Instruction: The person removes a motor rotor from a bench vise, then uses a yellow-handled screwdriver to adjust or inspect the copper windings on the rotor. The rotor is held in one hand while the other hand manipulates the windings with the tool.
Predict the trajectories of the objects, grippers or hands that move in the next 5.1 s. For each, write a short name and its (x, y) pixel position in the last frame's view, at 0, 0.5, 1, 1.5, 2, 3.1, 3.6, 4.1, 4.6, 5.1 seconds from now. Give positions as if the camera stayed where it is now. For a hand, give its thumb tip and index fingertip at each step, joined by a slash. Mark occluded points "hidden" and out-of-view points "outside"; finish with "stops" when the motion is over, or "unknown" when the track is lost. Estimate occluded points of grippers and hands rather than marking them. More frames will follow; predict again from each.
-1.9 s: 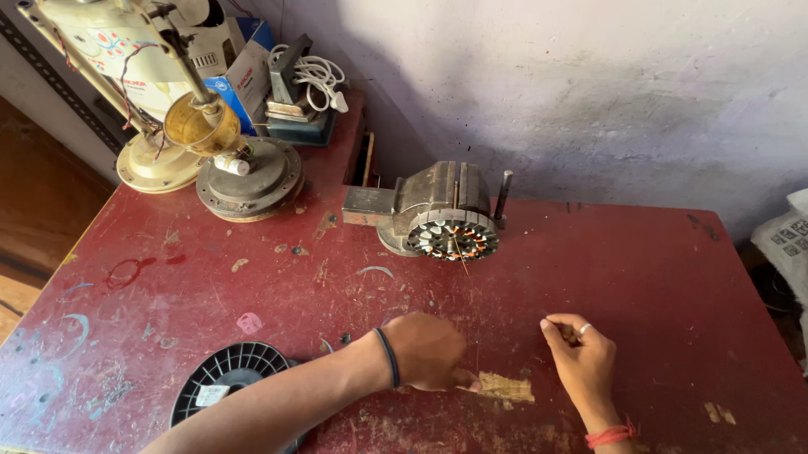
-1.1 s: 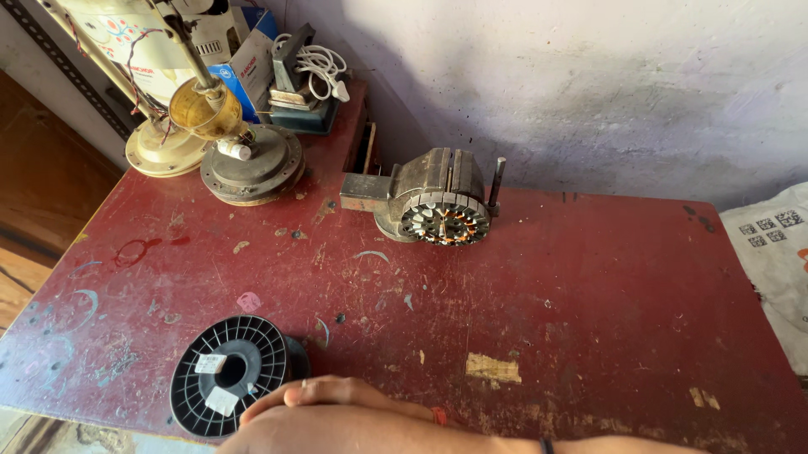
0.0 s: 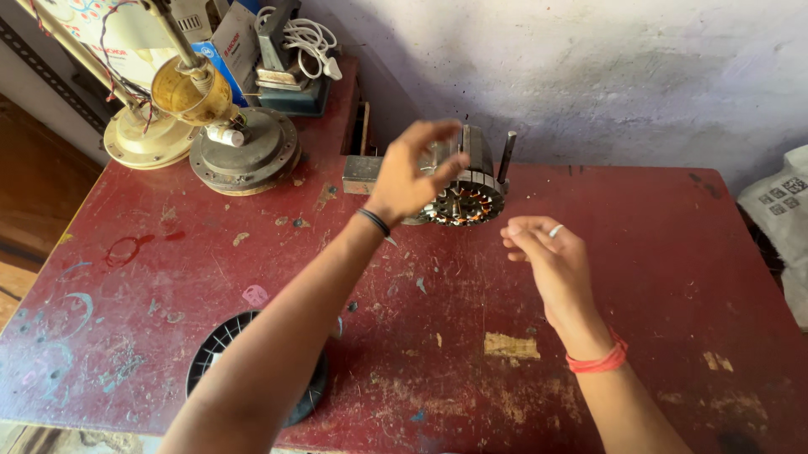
thin copper wire: hidden (460, 222) (457, 243) (454, 268) (451, 294) (449, 305) (458, 274) (458, 279) (461, 190) (446, 188)
left hand: (465, 157)/(459, 127) (447, 174)/(466, 165) (460, 190)/(464, 166) (461, 200)/(470, 175) (449, 195)/(465, 169) (475, 223)/(465, 238) (452, 262)/(455, 271) (461, 246)/(471, 257) (470, 169)/(457, 162) (451, 195)/(440, 188)
right hand: (516, 231)/(510, 229) (465, 219)/(464, 218) (458, 275)/(454, 284) (465, 280)/(467, 272) (446, 227)/(445, 225) (428, 398)/(426, 391) (494, 233)/(496, 206) (473, 210)/(471, 202) (473, 198)/(492, 184) (471, 196)/(476, 164)

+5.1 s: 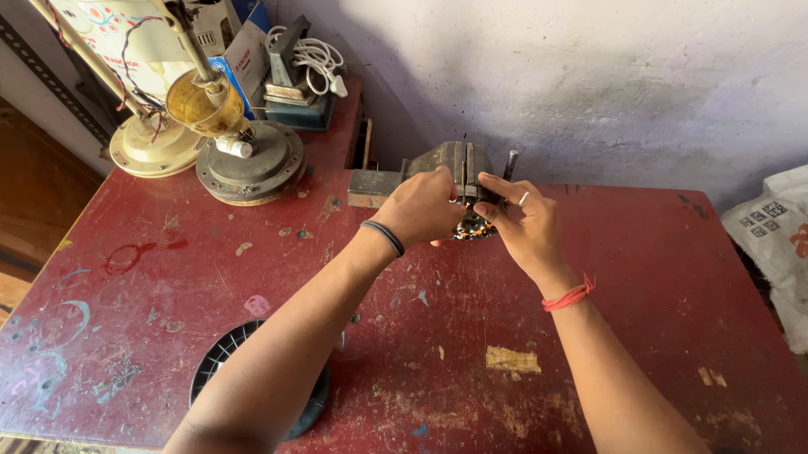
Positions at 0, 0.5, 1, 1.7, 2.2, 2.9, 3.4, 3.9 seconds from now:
thin copper wire: (452, 199) (433, 186) (431, 185) (462, 231) (483, 252) (455, 283) hidden hidden
left hand: (456, 206)/(446, 199) (465, 222)/(448, 251) (453, 221)/(439, 248) (460, 273)/(446, 291) (491, 316)/(468, 328) (487, 217)/(487, 170) (464, 213)/(473, 175) (470, 210)/(467, 178)
right hand: (476, 207)/(482, 176) (473, 210)/(476, 181) (471, 210)/(470, 184) (473, 224)/(468, 201) (488, 227)/(483, 228) (457, 353)/(443, 347) (504, 225)/(529, 175) (477, 211)/(495, 172)

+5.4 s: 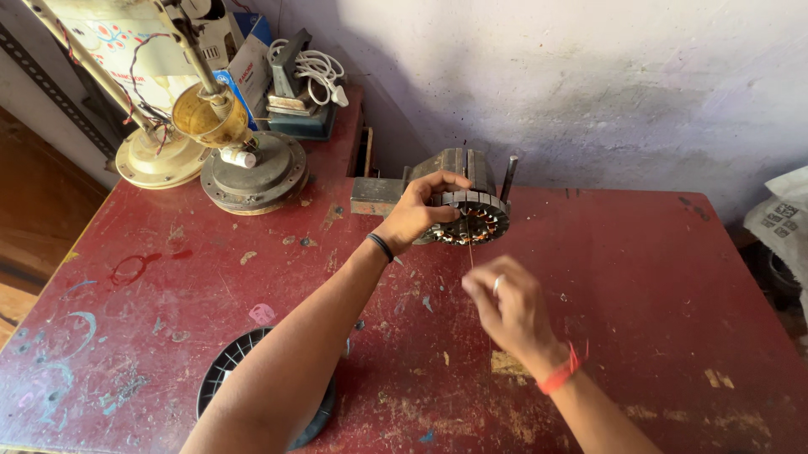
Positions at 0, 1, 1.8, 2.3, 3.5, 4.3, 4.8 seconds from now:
thin copper wire: (471, 256) (542, 262) (501, 228) (487, 266) (456, 253) (460, 279) (441, 317)
left hand: (455, 216)/(468, 185) (475, 230)/(483, 211) (471, 219)/(500, 203) (460, 224)/(486, 186) (438, 207)/(460, 190) (449, 211)/(460, 192) (472, 221)/(477, 187)
right hand: (468, 281)/(471, 285) (568, 298)/(560, 288) (522, 205)/(529, 198) (510, 236)/(513, 228) (457, 260)/(455, 258) (458, 320)/(451, 316) (425, 395)/(424, 395)

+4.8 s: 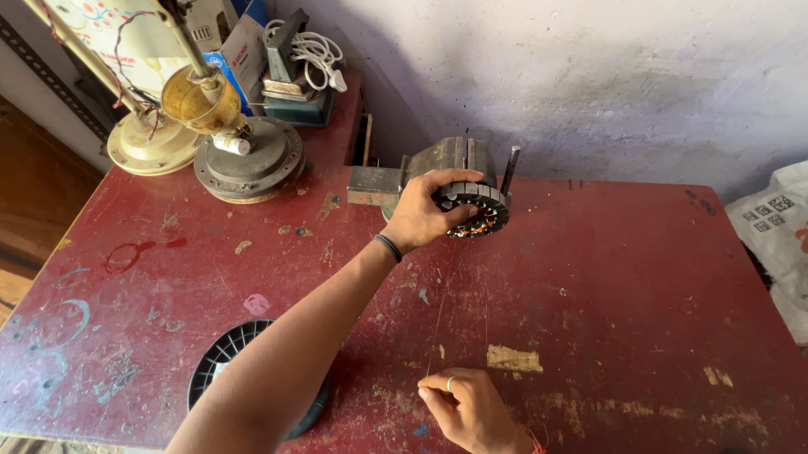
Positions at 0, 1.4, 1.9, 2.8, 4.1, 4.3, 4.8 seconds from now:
round motor rotor with copper windings: (470, 211) (471, 217) stops
thin copper wire: (441, 313) (424, 309) (430, 309) (480, 279) (495, 212) (496, 222) (473, 209)
left hand: (474, 215)/(480, 181) (447, 226)/(458, 187) (445, 229)/(463, 188) (466, 224)/(469, 197) (465, 234)/(493, 197) (463, 234)/(493, 196) (456, 233)/(478, 188)
right hand: (425, 392)/(423, 391) (477, 219)/(485, 180) (478, 241)/(464, 231) (495, 298)/(496, 291) (496, 215)/(504, 204) (497, 229)/(503, 214) (479, 216)/(483, 205)

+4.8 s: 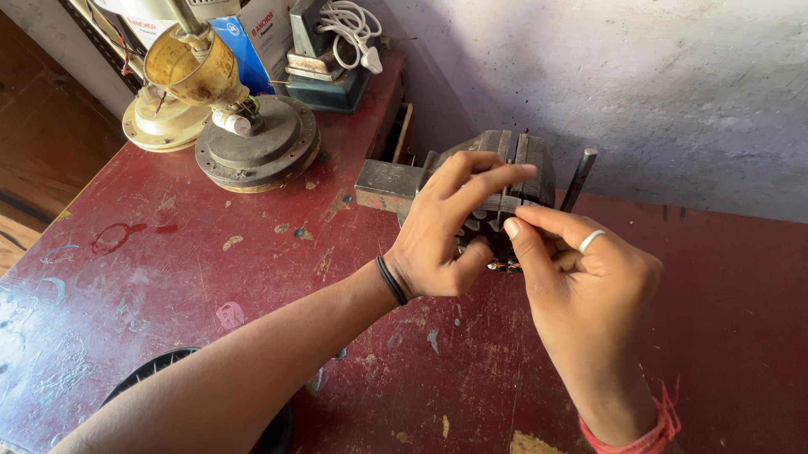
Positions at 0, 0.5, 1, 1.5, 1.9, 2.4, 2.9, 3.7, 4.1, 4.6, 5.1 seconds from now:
thin copper wire: (505, 209) (495, 237) (478, 304) (456, 314) hidden hidden hidden hidden hidden hidden hidden
left hand: (476, 247)/(517, 176) (477, 246)/(503, 191) (466, 243)/(499, 195) (494, 232)/(507, 175) (486, 235)/(507, 161) (490, 227)/(503, 171) (478, 220)/(497, 171) (463, 217)/(491, 171) (488, 224)/(496, 182) (467, 228)/(495, 174) (444, 222)/(476, 166)
right hand: (514, 223)/(522, 206) (502, 240)/(511, 221) (490, 260)/(487, 244) (422, 434)/(427, 428) (540, 240)/(564, 189) (508, 231)/(540, 189) (513, 228)/(526, 228) (486, 255)/(478, 242) (490, 325)/(498, 322) (541, 316)/(530, 294) (564, 198)/(587, 164)

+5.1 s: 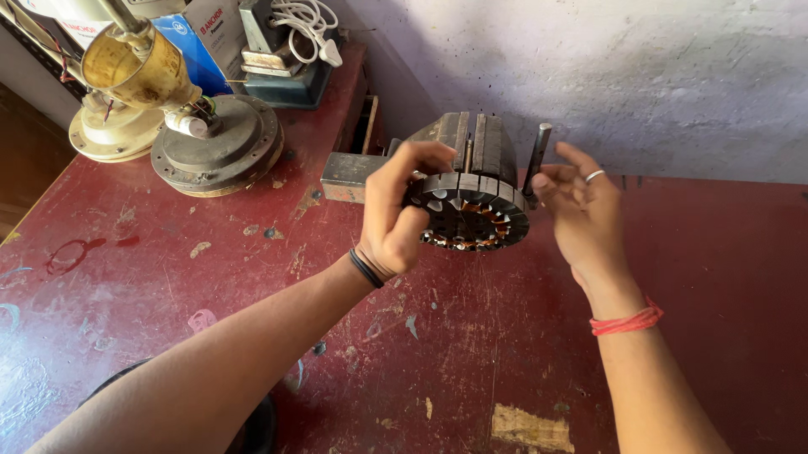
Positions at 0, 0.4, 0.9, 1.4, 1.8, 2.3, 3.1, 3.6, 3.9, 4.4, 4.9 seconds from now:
round motor rotor with copper windings: (468, 213) (471, 222) (467, 214) (420, 211) (395, 158) (399, 173) stops
grey metal bench vise: (444, 151) (444, 151) (448, 150) (464, 167) (477, 188) (478, 179) (485, 187) (474, 195) (474, 194) (479, 193) (480, 188)
thin copper wire: hidden hidden (393, 333) (350, 343) (318, 271) (292, 273) (241, 277) stops
left hand: (417, 212)/(444, 154) (439, 233)/(466, 176) (446, 190)/(454, 166) (370, 138)/(386, 145) (366, 145)/(396, 144) (347, 138)/(362, 133) (475, 282)/(433, 259) (469, 265)/(418, 228) (469, 260)/(405, 216) (485, 260)/(409, 210) (400, 251)/(381, 212)
right hand: (532, 182)/(553, 148) (525, 180)/(526, 171) (536, 143)/(543, 123) (548, 207)/(548, 221) (483, 305)/(459, 283) (470, 262)/(455, 252) (480, 262)/(470, 245) (463, 253)/(444, 193) (464, 277)/(430, 217) (476, 280)/(421, 210) (468, 280)/(416, 201)

